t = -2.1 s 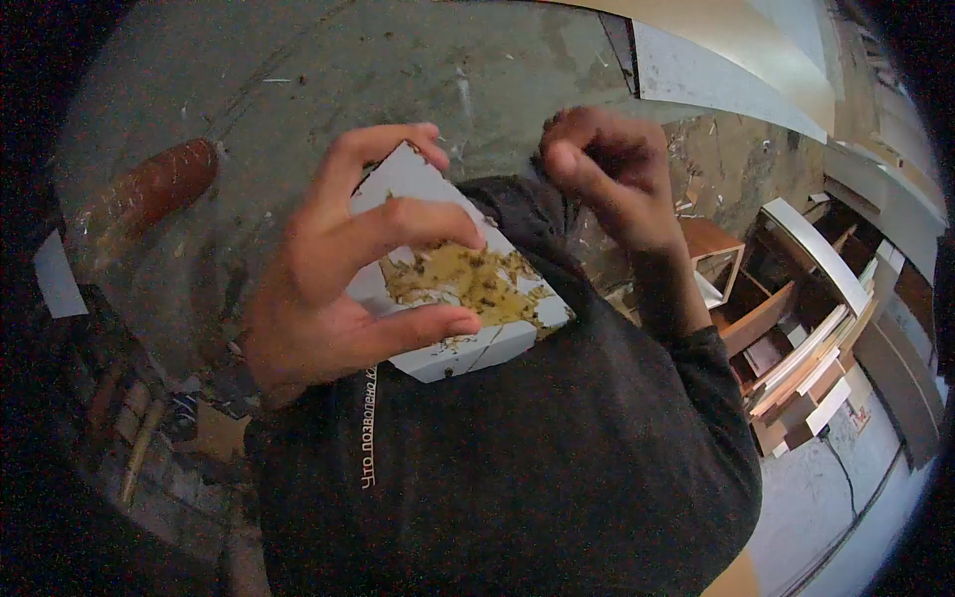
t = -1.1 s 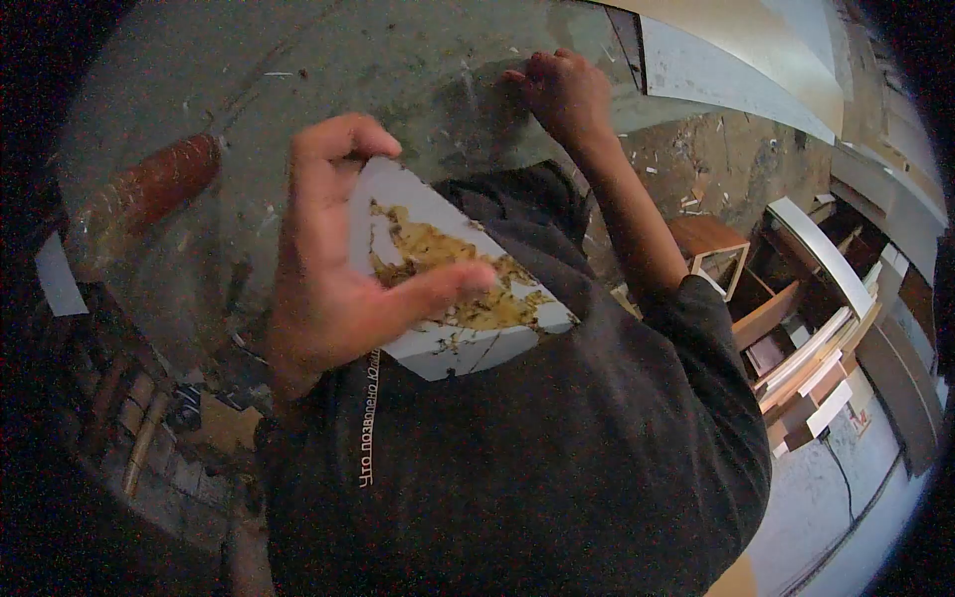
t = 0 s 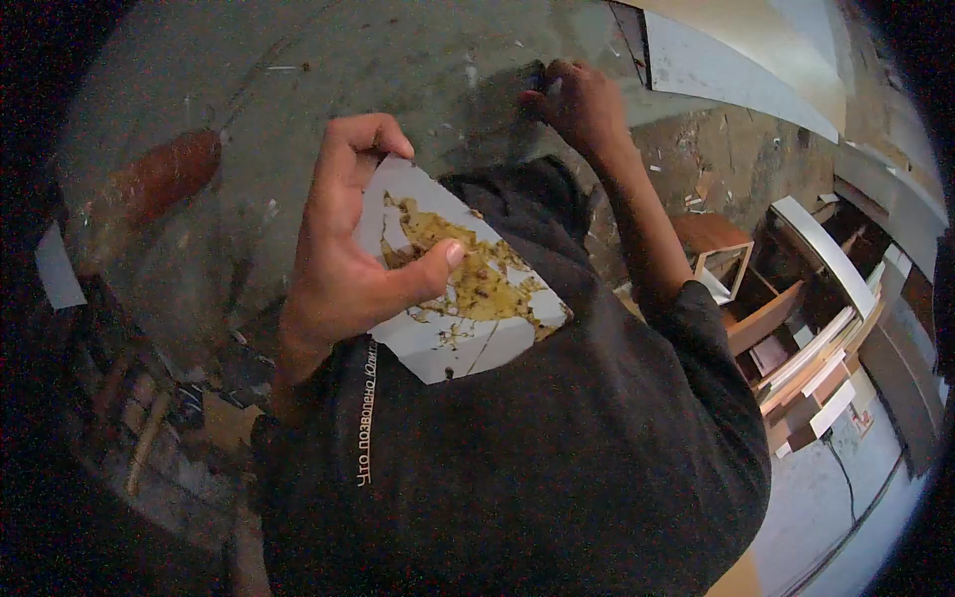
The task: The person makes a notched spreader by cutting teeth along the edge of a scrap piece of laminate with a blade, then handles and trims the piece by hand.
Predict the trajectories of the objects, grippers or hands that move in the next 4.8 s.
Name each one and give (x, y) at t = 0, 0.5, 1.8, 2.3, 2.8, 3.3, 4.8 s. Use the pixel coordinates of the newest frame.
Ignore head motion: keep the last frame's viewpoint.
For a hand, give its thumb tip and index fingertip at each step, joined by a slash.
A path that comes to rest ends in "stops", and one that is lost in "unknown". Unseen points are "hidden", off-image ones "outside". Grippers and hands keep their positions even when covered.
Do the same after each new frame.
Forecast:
white glue-stained laminate scrap: (452, 278) (459, 259) (484, 243) (473, 241) (462, 256) (449, 254) (418, 265)
small dark cutter blade: (540, 79) (570, 84) (579, 85) stops
left hand: (454, 245)/(402, 142) (434, 244)/(435, 139) (434, 166)/(441, 169) (478, 189)/(472, 127) (432, 222)/(441, 191) (408, 222)/(407, 188) (370, 185)/(408, 142)
right hand: (525, 92)/(549, 83) (565, 69)/(593, 75) (522, 230)/(482, 181) (508, 226)/(477, 186) (502, 247)/(467, 230) (476, 225)/(474, 204) (439, 218)/(427, 185)

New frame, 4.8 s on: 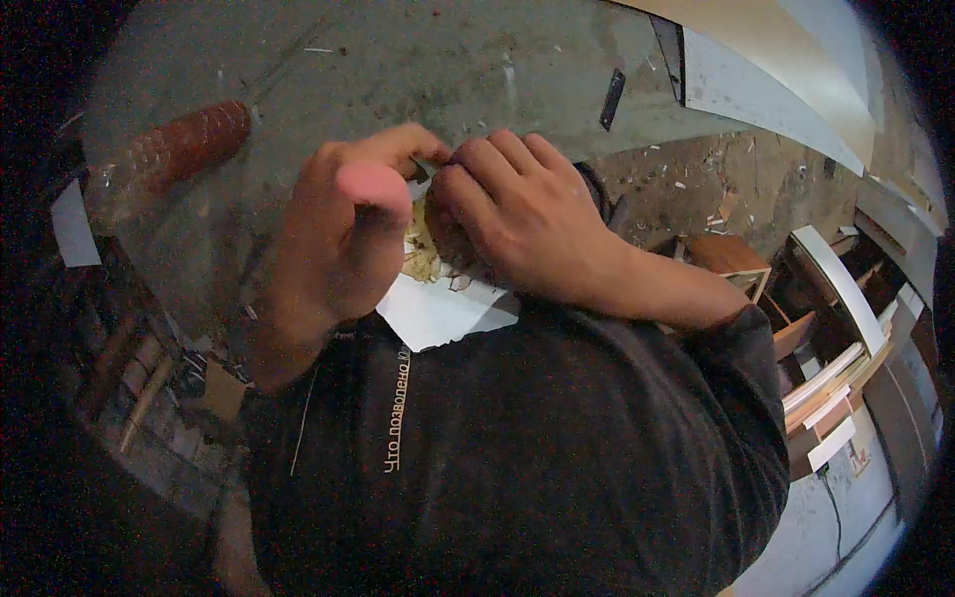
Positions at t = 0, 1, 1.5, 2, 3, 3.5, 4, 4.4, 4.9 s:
white glue-stained laminate scrap: (436, 269) (457, 276) (463, 275) (467, 278) (470, 285) (464, 293) (461, 328) (448, 314) (453, 317)
left hand: (392, 191)/(435, 143) (450, 214)/(425, 213) (466, 229)/(395, 240) (467, 253)/(399, 217) (452, 379)/(387, 218) (446, 399)/(373, 231) (433, 404)/(363, 244) (428, 429)/(361, 248) (332, 387)/(265, 223)
right hand: (461, 222)/(452, 187) (499, 219)/(516, 183) (509, 278)/(508, 230) (479, 246)/(510, 253) (495, 258)/(552, 264) (476, 272)/(549, 264) (493, 325)/(538, 306) (480, 298)/(539, 293) (551, 331)/(573, 316)

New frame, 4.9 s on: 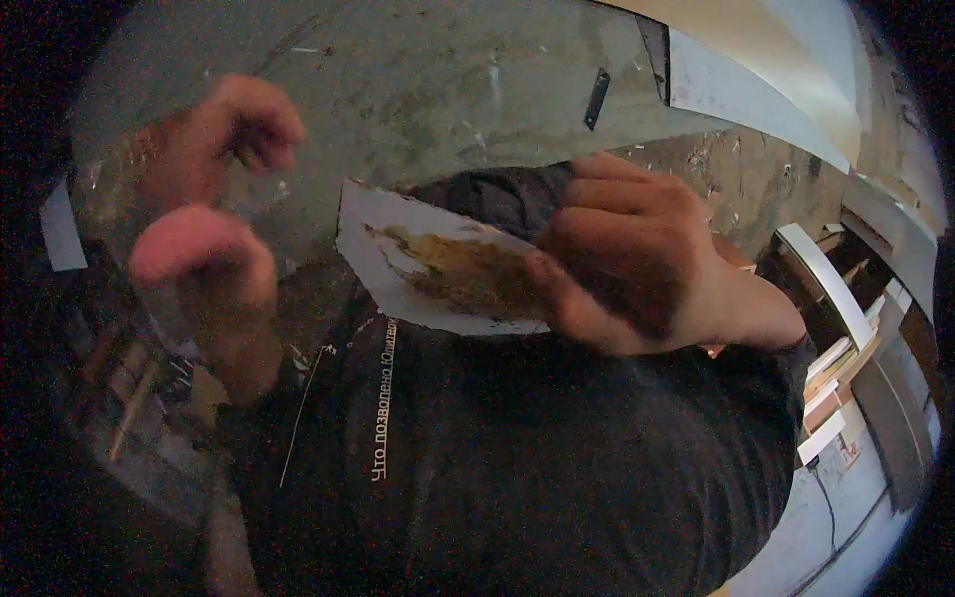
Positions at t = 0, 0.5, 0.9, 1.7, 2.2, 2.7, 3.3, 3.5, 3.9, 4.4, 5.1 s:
white glue-stained laminate scrap: (455, 269) (478, 285) (477, 270) (464, 278) (459, 266) (458, 271) (469, 266) (466, 274) (479, 172) (497, 220) (484, 196)
left hand: (369, 258)/(291, 167) (484, 219)/(401, 217) (482, 299)/(397, 199) (454, 334)/(382, 212) (442, 315)/(380, 212) (446, 232)/(382, 207) (464, 209)/(447, 183) (478, 236)/(453, 206) (431, 141)/(424, 137) (420, 228)/(407, 223) (335, 168)/(321, 163)
right hand: (547, 280)/(567, 268) (534, 278)/(538, 253) (499, 254)/(536, 253) (489, 265)/(538, 259) (502, 238)/(500, 229) (511, 207)/(518, 199) (623, 146)/(575, 162) (632, 137)/(583, 161) (458, 210)/(494, 109) (518, 219)/(505, 136) (507, 211)/(513, 88)

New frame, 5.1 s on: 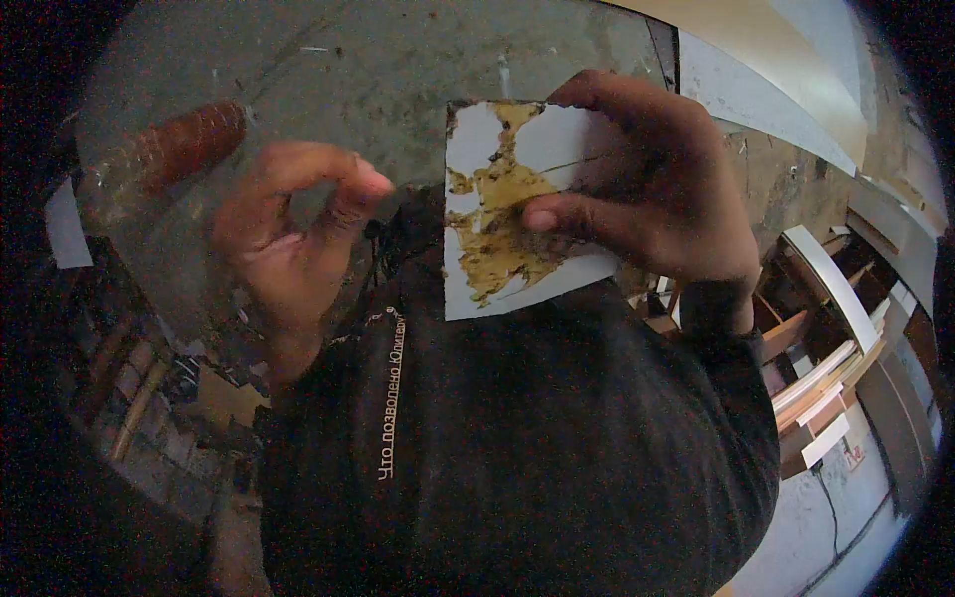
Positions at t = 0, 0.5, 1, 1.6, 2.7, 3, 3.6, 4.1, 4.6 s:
white glue-stained laminate scrap: (515, 206) (509, 214) (519, 239) (506, 297) (528, 283) (565, 236) (530, 219) (496, 219) (547, 168)
left hand: (372, 176)/(357, 170) (363, 176)/(355, 170) (406, 240)/(431, 215) (398, 324)/(391, 316) (395, 308)/(383, 274) (449, 225)/(430, 212) (449, 257)/(447, 240) (403, 262)/(413, 239) (255, 247)/(301, 203)
right hand: (535, 220)/(543, 106) (565, 234)/(573, 207) (593, 287)/(613, 260) (612, 350)/(627, 314) (611, 329)/(647, 319) (642, 286)/(656, 247) (541, 243)/(564, 218) (515, 225)/(563, 196) (569, 181)/(603, 110)

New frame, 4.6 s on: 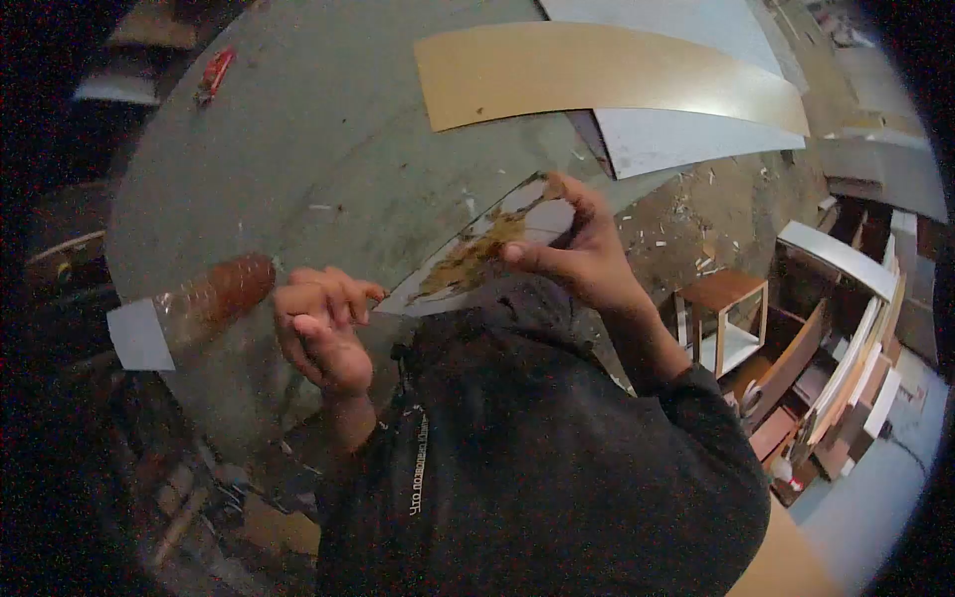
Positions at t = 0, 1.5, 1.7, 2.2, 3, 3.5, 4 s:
white glue-stained laminate scrap: (485, 254) (482, 341) (487, 340) (474, 326) (460, 360) (469, 350) (461, 343)
left hand: (300, 328)/(325, 305) (403, 325)/(382, 314) (391, 335)/(365, 322) (336, 289)/(342, 297) (429, 359)/(422, 361) (407, 368)/(421, 356) (425, 335)/(418, 340)
right hand: (502, 258)/(512, 199) (535, 363)/(559, 348) (524, 342)/(540, 320) (486, 320)/(484, 279) (457, 366)/(466, 339) (477, 353)/(473, 312) (463, 343)/(454, 299)

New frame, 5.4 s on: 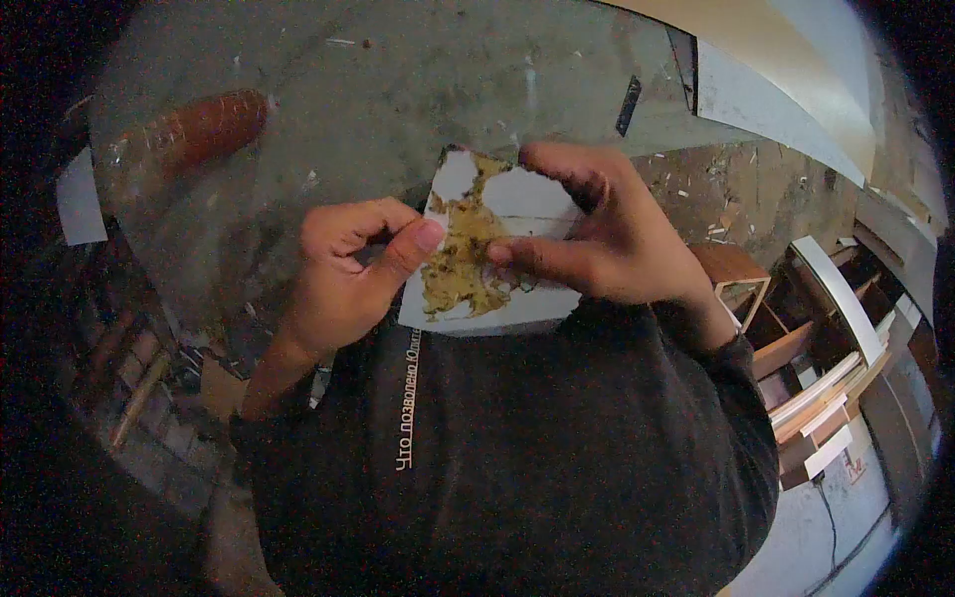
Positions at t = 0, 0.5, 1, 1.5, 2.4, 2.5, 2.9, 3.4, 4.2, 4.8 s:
white glue-stained laminate scrap: (489, 246) (495, 250) (472, 263) (507, 248) (524, 182) (520, 181) (519, 184) (497, 228) (523, 206) (501, 249)
left hand: (437, 233)/(430, 242) (454, 238)/(428, 245) (421, 266)/(399, 263) (424, 265)/(414, 252) (340, 133)/(343, 109) (342, 117)/(354, 95) (407, 94)/(363, 27) (462, 196)/(450, 192) (482, 157)/(448, 189) (451, 203)/(462, 210)
right hand: (508, 261)/(513, 210) (510, 270)/(513, 207) (484, 274)/(497, 236) (519, 263)/(528, 224) (531, 182)/(544, 126) (532, 189)/(541, 135) (527, 198)/(535, 150) (507, 241)/(507, 198) (521, 251)/(503, 142) (504, 250)/(499, 207)

